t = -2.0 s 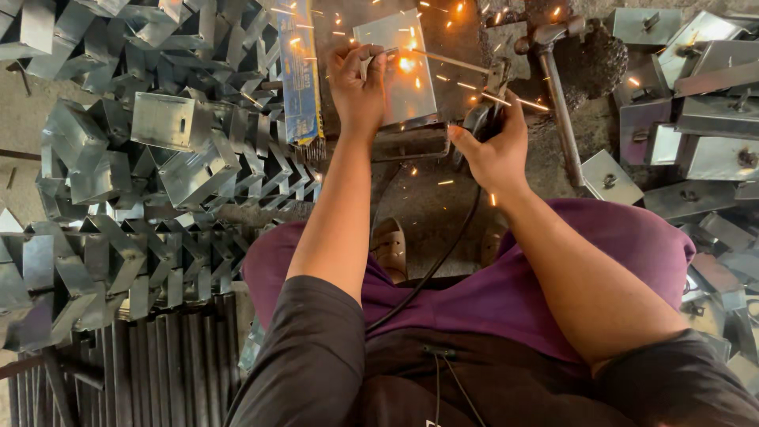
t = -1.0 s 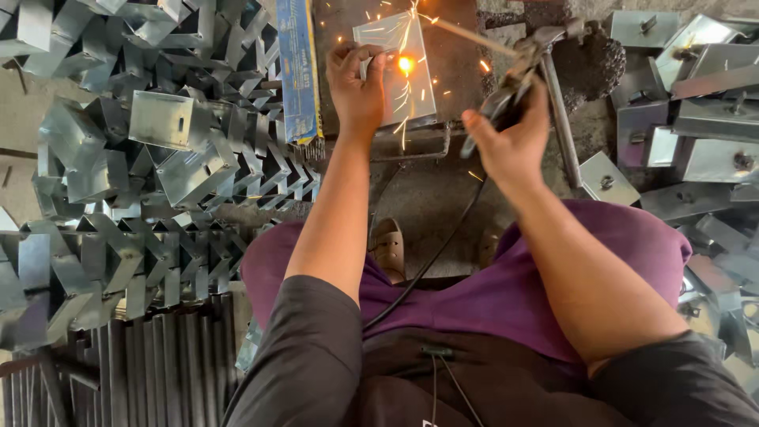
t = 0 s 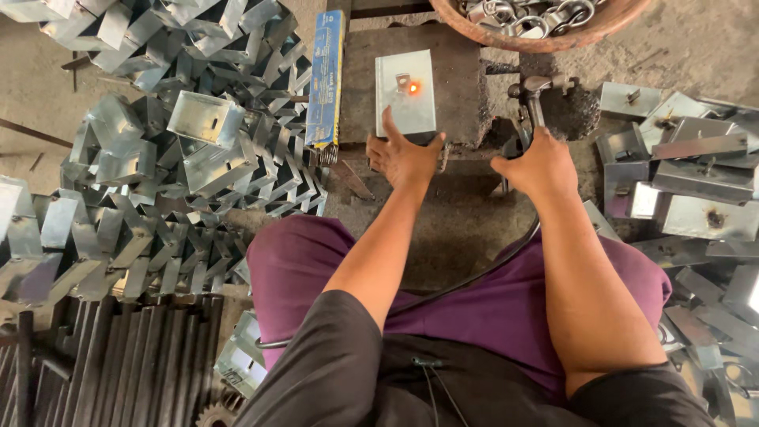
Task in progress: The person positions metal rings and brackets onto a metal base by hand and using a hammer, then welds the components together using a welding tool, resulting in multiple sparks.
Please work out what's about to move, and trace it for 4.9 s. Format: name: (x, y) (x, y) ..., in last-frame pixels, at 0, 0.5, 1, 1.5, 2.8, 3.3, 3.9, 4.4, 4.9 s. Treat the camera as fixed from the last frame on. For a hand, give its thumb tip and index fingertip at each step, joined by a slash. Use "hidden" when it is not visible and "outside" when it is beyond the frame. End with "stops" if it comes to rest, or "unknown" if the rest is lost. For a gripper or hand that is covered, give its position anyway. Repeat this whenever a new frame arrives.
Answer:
welding electrode holder: (517, 145) (577, 131) (655, 101) (520, 127) (508, 127) (508, 124) (510, 125) (570, 113) (421, 178)
metal box with attached ring: (406, 93) (401, 79) (410, 82) (414, 107) (423, 97) (425, 96) (427, 94) (437, 84) (420, 92)
left hand: (440, 137)/(380, 107) (360, 132)/(417, 119) (374, 116)/(396, 112) (375, 146)/(365, 81) (370, 138)/(375, 79) unknown
right hand: (496, 164)/(534, 144) (569, 127)/(577, 110) (624, 109)/(674, 80) (504, 146)/(533, 114) (496, 147)/(517, 115) (494, 146)/(516, 113) (490, 149)/(518, 111) (562, 108)/(579, 78) (435, 209)/(428, 170)

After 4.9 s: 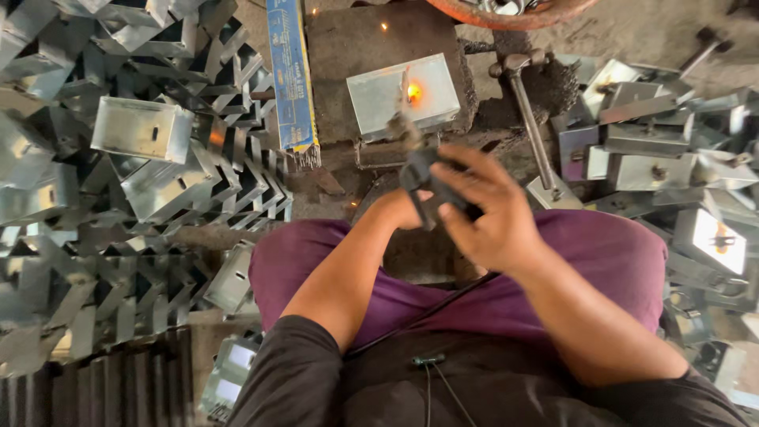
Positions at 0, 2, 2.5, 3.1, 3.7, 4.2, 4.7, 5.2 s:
welding electrode holder: (429, 176) (371, 160) (372, 161) (374, 161) (434, 139) (656, 233) (603, 289) (611, 304)
metal box with attached ring: (403, 96) (403, 96) (403, 96) (403, 96) (403, 96) (403, 96) (408, 50) (718, 173)
left hand: (443, 219)/(446, 188) (448, 159)/(441, 123) (442, 178)/(435, 131) (450, 175)/(450, 133) (434, 221)/(435, 184) (349, 142)/(309, 51) (387, 89)/outside (644, 221)/(748, 128)
right hand: (444, 206)/(438, 168) (395, 188)/(380, 157) (389, 185)/(383, 156) (388, 185)/(385, 156) (436, 166)/(458, 117) (698, 226)/(654, 214) (623, 294)/(606, 292) (624, 300)/(613, 314)

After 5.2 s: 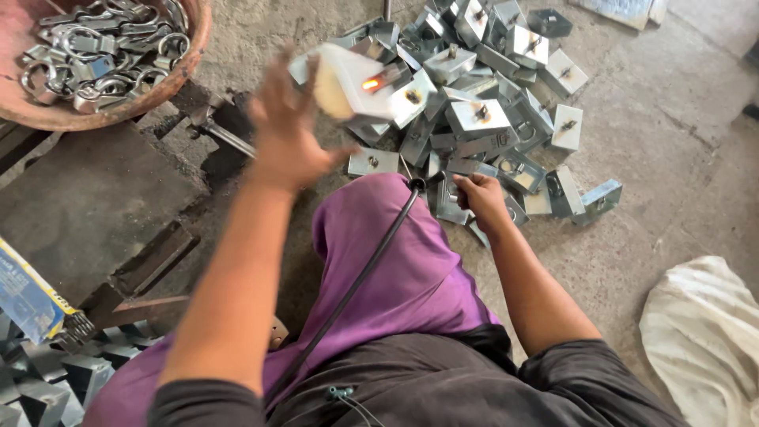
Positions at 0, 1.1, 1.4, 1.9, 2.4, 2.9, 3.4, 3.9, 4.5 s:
welding electrode holder: (451, 190) hidden hidden hidden (438, 166) stops
slotted metal box: outside outside outside outside (172, 288) (180, 270) (191, 274) (216, 270) (200, 283)
left hand: (362, 148)/(320, 55) outside outside outside (141, 329)/(139, 314) (210, 298)/(206, 296) (198, 286)/(192, 286) (166, 206)/(146, 205) (177, 101)/(167, 125)
right hand: (457, 178)/(461, 193) (284, 160)/(293, 163) (268, 167)/(278, 169) (262, 184)/(259, 179) (251, 181)/(249, 181) (256, 205)/(255, 206) (247, 270)/(250, 227) (246, 260)/(248, 225) (249, 218)/(252, 195)

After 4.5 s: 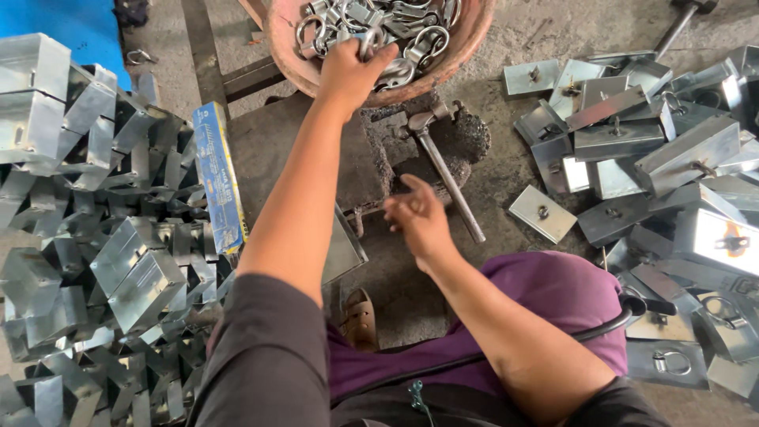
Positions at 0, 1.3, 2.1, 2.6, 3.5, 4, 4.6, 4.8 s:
metal ring with bracket: (371, 44) (355, 291) (262, 288) (255, 268) (252, 263) (284, 257) stops
left hand: (396, 52)/(372, 68) (357, 297)/(350, 280) (254, 280)/(247, 279) (255, 270)/(250, 274) (255, 262)/(247, 272) (279, 254)/(276, 258) (289, 253)/(284, 257) (287, 257)/(279, 262)
right hand: (391, 204)/(405, 177) (366, 280)/(361, 243) (357, 224)/(356, 207) (345, 221)/(343, 205) (340, 221)/(338, 206) (363, 206)/(361, 191) (586, 191)/(594, 188) (604, 218)/(611, 216)

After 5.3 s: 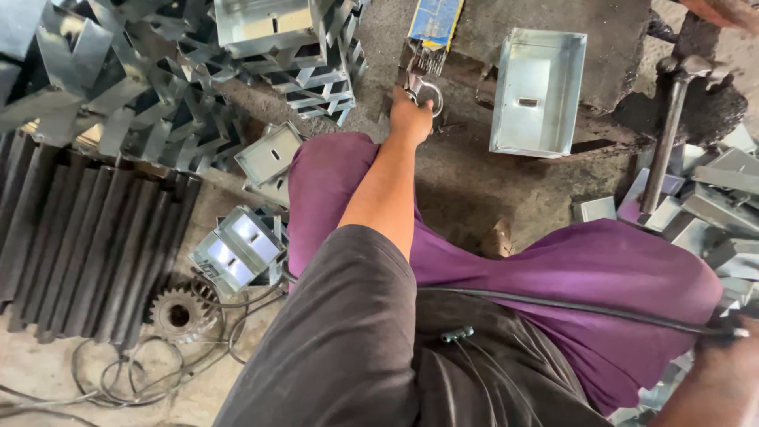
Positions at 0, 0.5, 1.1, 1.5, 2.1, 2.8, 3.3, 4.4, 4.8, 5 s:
welding electrode holder: (729, 332) (678, 143) (385, 65) (387, 72) (389, 76) (416, 71) (413, 70) (743, 304) (696, 321) (685, 322)
metal ring with bracket: (425, 94) (424, 87) (417, 79) (418, 77) (423, 79) (441, 77) (439, 81) (421, 79) (402, 79) (375, 80)
left hand: (431, 102)/(410, 93) (427, 92)/(412, 93) (422, 83)/(414, 89) (425, 78)/(420, 83) (427, 79)/(421, 85) (448, 76)/(438, 82) (443, 78)/(435, 83) (434, 85)/(421, 85) (406, 84)/(402, 88) (376, 94)/(374, 95)
right hand: (722, 304)/(705, 295) (715, 133)/(659, 108) (416, 129)/(436, 57) (412, 130)/(427, 63) (410, 131)/(426, 67) (426, 129)/(448, 63) (422, 119)/(447, 57) outside/(746, 290) (715, 315)/(688, 298) (710, 315)/(685, 308)

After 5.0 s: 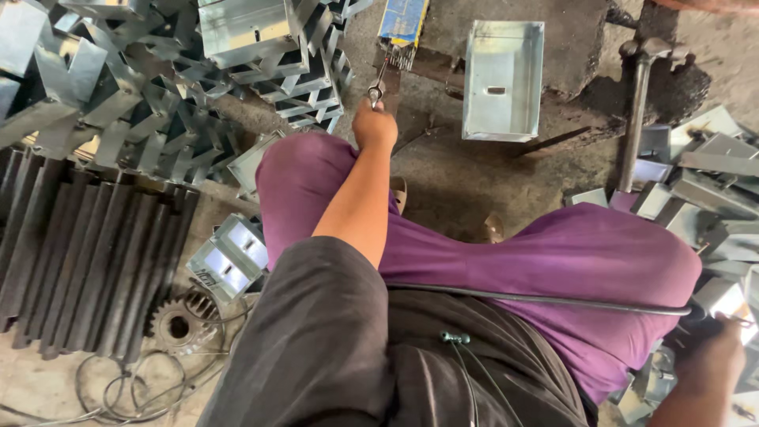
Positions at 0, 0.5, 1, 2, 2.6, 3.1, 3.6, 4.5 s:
metal ring with bracket: (377, 93) (412, 143) (434, 190) (491, 233) stops
metal ring with bracket: hidden hidden hidden hidden outside (591, 100) (509, 74) (516, 70)
metal hammer: (637, 109) (637, 109) (637, 109) (637, 109) (637, 109) (637, 109) (630, 134) (547, 142)
left hand: (378, 105)/(376, 107) (401, 158)/(395, 153) (421, 203)/(412, 193) (740, 22)/(728, 11) outside/(750, 53) (635, 64)/(621, 73) (530, 48)/(521, 46) (532, 47)/(521, 43)
right hand: (727, 312)/(701, 306) (737, 308)/(742, 300) outside (673, 198)/(674, 192) (687, 193)/(688, 185) (588, 168)/(604, 154) (605, 171)/(630, 159) (535, 203)/(547, 194)

